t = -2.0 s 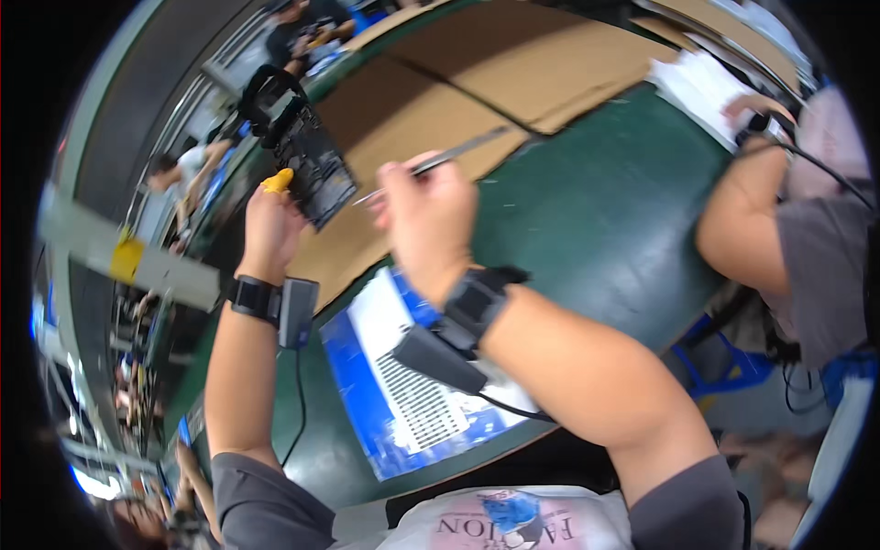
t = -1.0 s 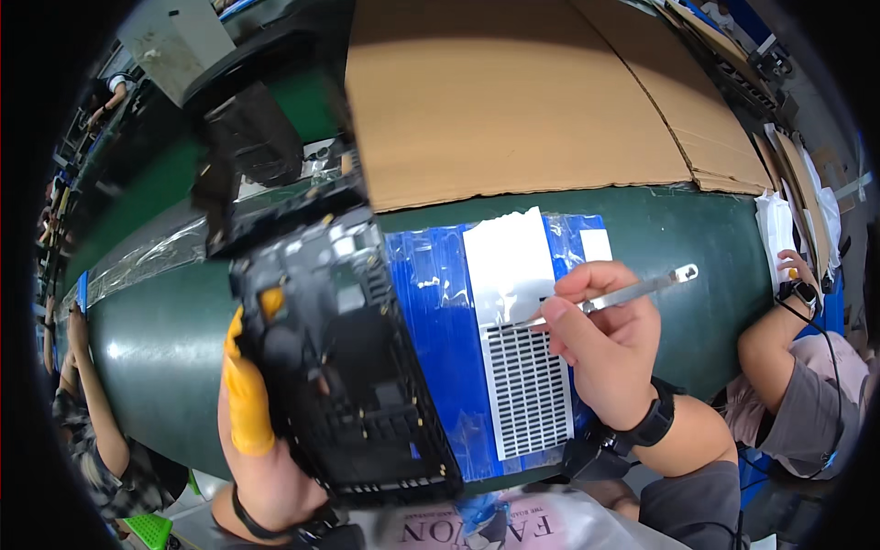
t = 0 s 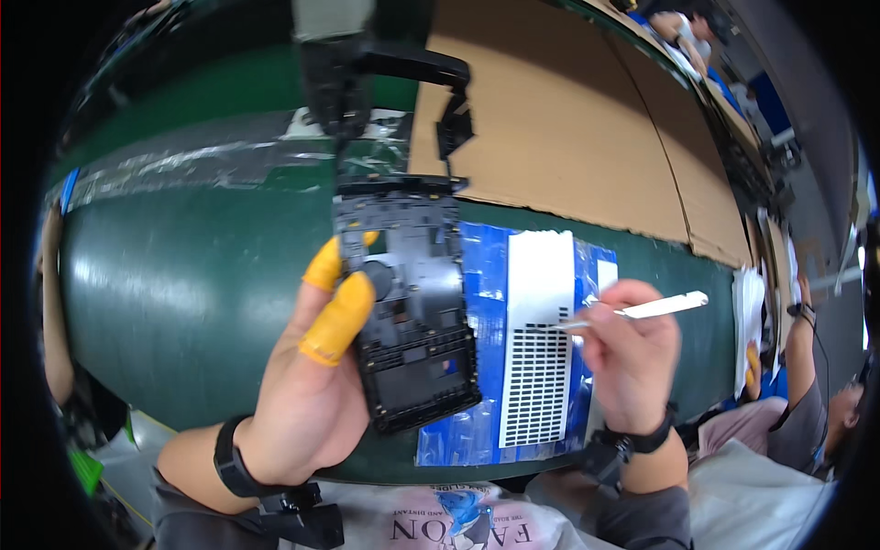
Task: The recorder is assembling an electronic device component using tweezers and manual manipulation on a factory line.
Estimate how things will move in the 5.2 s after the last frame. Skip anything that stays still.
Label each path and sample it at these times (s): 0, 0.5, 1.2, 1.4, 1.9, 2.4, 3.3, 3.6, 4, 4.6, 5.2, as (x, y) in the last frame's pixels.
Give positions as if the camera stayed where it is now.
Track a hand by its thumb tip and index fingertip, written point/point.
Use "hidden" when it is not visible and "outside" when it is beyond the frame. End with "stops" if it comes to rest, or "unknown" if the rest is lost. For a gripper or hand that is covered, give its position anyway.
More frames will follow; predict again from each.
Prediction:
metal tweezers: (630, 312) (532, 387) (536, 401) (535, 396) (529, 395) (651, 338) (616, 319) (652, 319) (600, 415) (587, 396) (587, 391)
black plastic device housing: (404, 250) (381, 285) (386, 283) (387, 282) (391, 279) (388, 278) (379, 284) (449, 290) (482, 310) (463, 302) (459, 297)
left hand: (357, 279)/(377, 231) (367, 307)/(406, 252) unknown
right hand: (600, 310)/(605, 292) (511, 395)/(517, 358) (505, 407)/(510, 376) (503, 403)/(506, 372) (501, 401)/(505, 369) (672, 327)/(664, 302) (579, 316)/(581, 301) (629, 312)/(629, 291) (568, 412)/(585, 386) (552, 391)/(553, 381) (546, 394)/(561, 360)

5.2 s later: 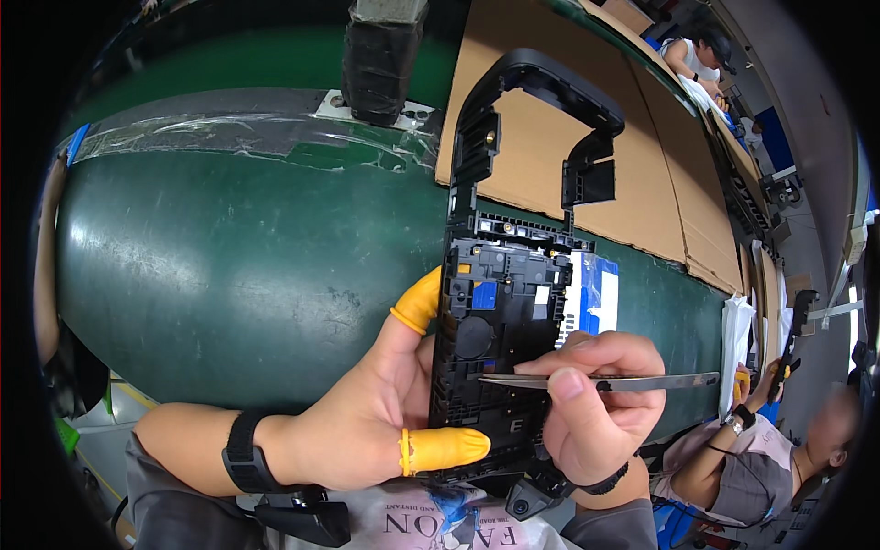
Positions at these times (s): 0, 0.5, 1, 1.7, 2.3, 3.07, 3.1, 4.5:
metal tweezers: (600, 382) (616, 366) (714, 313) (700, 289) (761, 381) (770, 315) (768, 307) (626, 336)
black plastic device housing: (509, 278) (502, 291) (313, 309) (335, 1) (335, 1) (335, 1) (335, 1) hidden
black plastic device housing: hidden (696, 195) (696, 195) (696, 195) (694, 202) (589, 274) (588, 276) (501, 260)
left hand: (479, 457)/(460, 265) (459, 369)/(457, 274) (238, 321)/(255, 250) (274, 157)/(285, 158) (681, 194)/(668, 183) (470, 201)/(503, 195) (446, 217)/(488, 202) (414, 272)/(419, 213)
right hand: (561, 384)/(577, 351) (604, 361)/(618, 329) (724, 303)/(723, 280) (695, 261)/(692, 251) (760, 349)/(776, 341) (776, 285)/(774, 283) (776, 278)/(774, 276) (593, 337)/(595, 320)

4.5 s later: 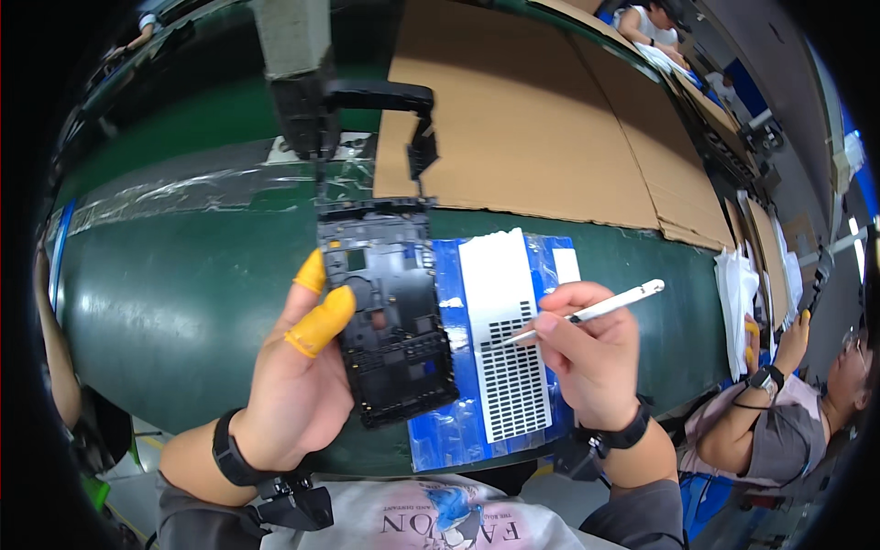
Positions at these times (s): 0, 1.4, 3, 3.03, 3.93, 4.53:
metal tweezers: (583, 313) (511, 365) (504, 342) (503, 342) (498, 335) (754, 281)
black plastic device housing: (385, 261) (389, 282) (381, 280) (380, 280) (378, 277) (312, 333)
left hand: (337, 286)/(351, 234) (402, 394)/(374, 258) (358, 308)/(380, 256) (358, 309)/(381, 257) (352, 312)/(380, 258) (278, 371)/(279, 302)
right hand: (546, 320)/(546, 302) (473, 380)/(475, 341) (474, 343)/(479, 312) (473, 341)/(479, 310) (464, 342)/(466, 304) (752, 293)/(750, 267)

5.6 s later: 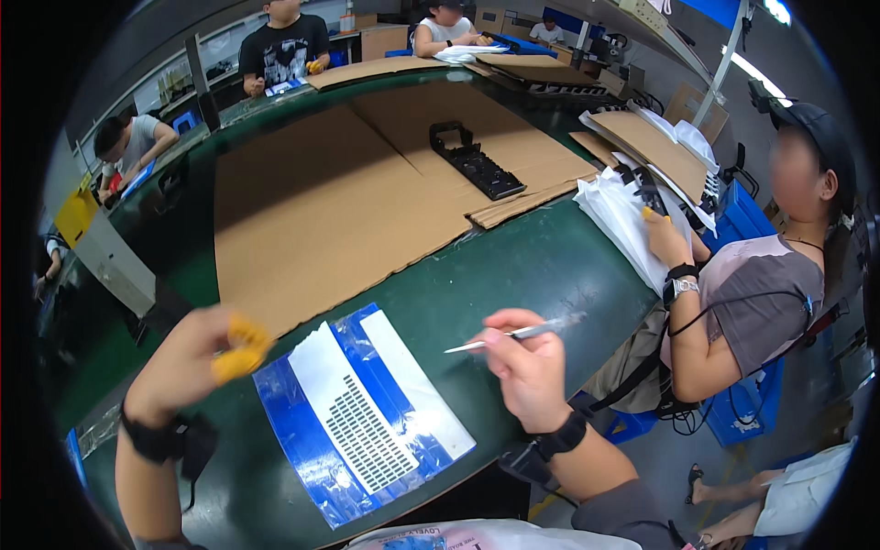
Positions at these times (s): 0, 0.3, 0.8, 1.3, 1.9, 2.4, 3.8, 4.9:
metal tweezers: (512, 334) (545, 368) (537, 377) (449, 365) (378, 366) (376, 368) (299, 447) (389, 356)
black plastic device housing: (476, 161) (476, 161) (437, 141) (174, 397) (208, 408) (194, 409) (208, 423) (194, 427)
left hand: (264, 355)/(269, 342) (454, 170)/(441, 167) (415, 144)/(419, 136) (168, 437)/(165, 393) (214, 449)/(209, 413) (199, 445)/(198, 413) (222, 447)/(230, 415) (204, 445)/(223, 417)
right hand: (491, 339)/(490, 323) (518, 374)/(518, 362) (508, 383)/(510, 370) (413, 381)/(413, 369) (349, 387)/(350, 374) (350, 389)/(349, 379) (291, 463)/(281, 443) (367, 370)/(364, 355)

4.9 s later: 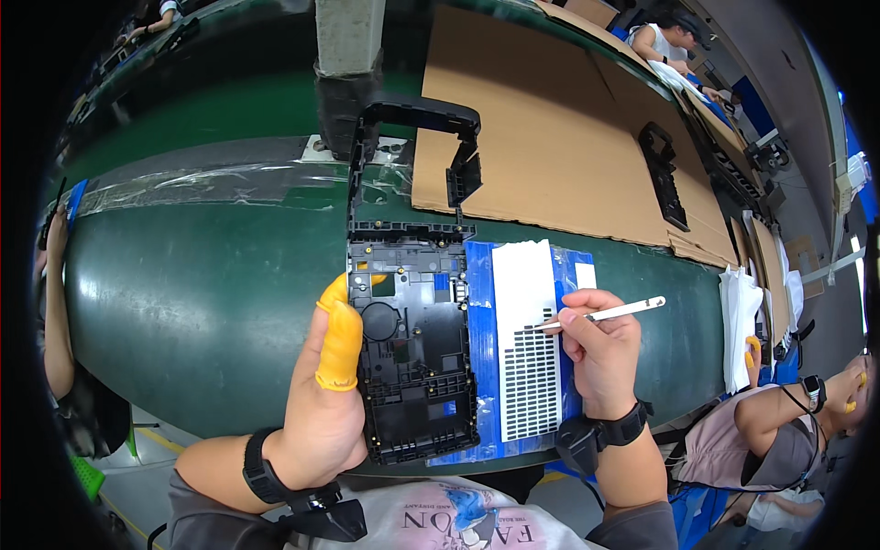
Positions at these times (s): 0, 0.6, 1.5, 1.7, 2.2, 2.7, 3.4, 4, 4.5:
metal tweezers: (600, 315) (560, 355) (539, 333) (533, 339) (587, 327) (656, 257) (640, 260) (636, 257) (649, 249)
black plastic device housing: (411, 289) (413, 303) (416, 266) (367, 295) (369, 375) (169, 128) (139, 98) stops
left hand: (348, 307)/(378, 273) (374, 307)/(410, 279) (389, 296)/(424, 272) (382, 317)/(410, 284) (425, 369)/(420, 279) (220, 131)/(229, 118) (397, 334)/(409, 306) (397, 325)/(416, 315) (401, 323)/(422, 310)
right hand: (568, 313)/(569, 297) (529, 359)/(529, 324) (498, 341)/(500, 307) (489, 345)/(500, 312) (566, 317)/(564, 294) (643, 235)/(634, 230) (628, 246)/(622, 242) (614, 247)/(616, 240) (633, 243)/(637, 241)

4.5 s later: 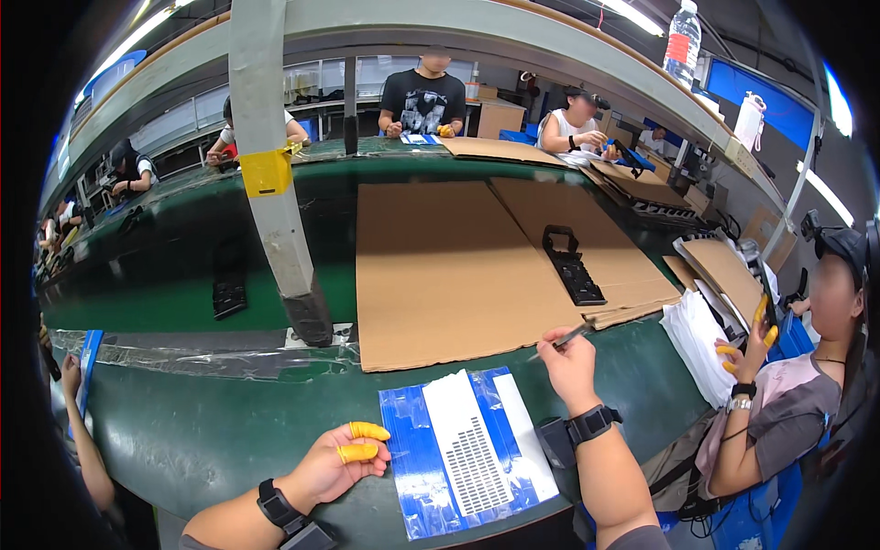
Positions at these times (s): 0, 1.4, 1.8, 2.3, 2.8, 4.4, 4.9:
metal tweezers: (561, 340) (573, 326) (589, 327) (594, 328) (581, 326) (604, 331) (522, 398)
black plastic device housing: (573, 267) (573, 267) (573, 267) (573, 267) (573, 267) (426, 405) (362, 443)
left hand: (371, 448)/(384, 438) (353, 425)/(368, 417) (357, 433)/(374, 426) (355, 429)/(372, 423) (350, 430)/(369, 424) (376, 383)/(395, 378) (301, 461)/(328, 438)
right hand: (545, 341)/(549, 338) (557, 323)/(557, 324) (571, 321)/(570, 323) (578, 321)/(577, 323) (563, 322)/(561, 322) (594, 321)/(589, 322) (502, 399)/(489, 403)

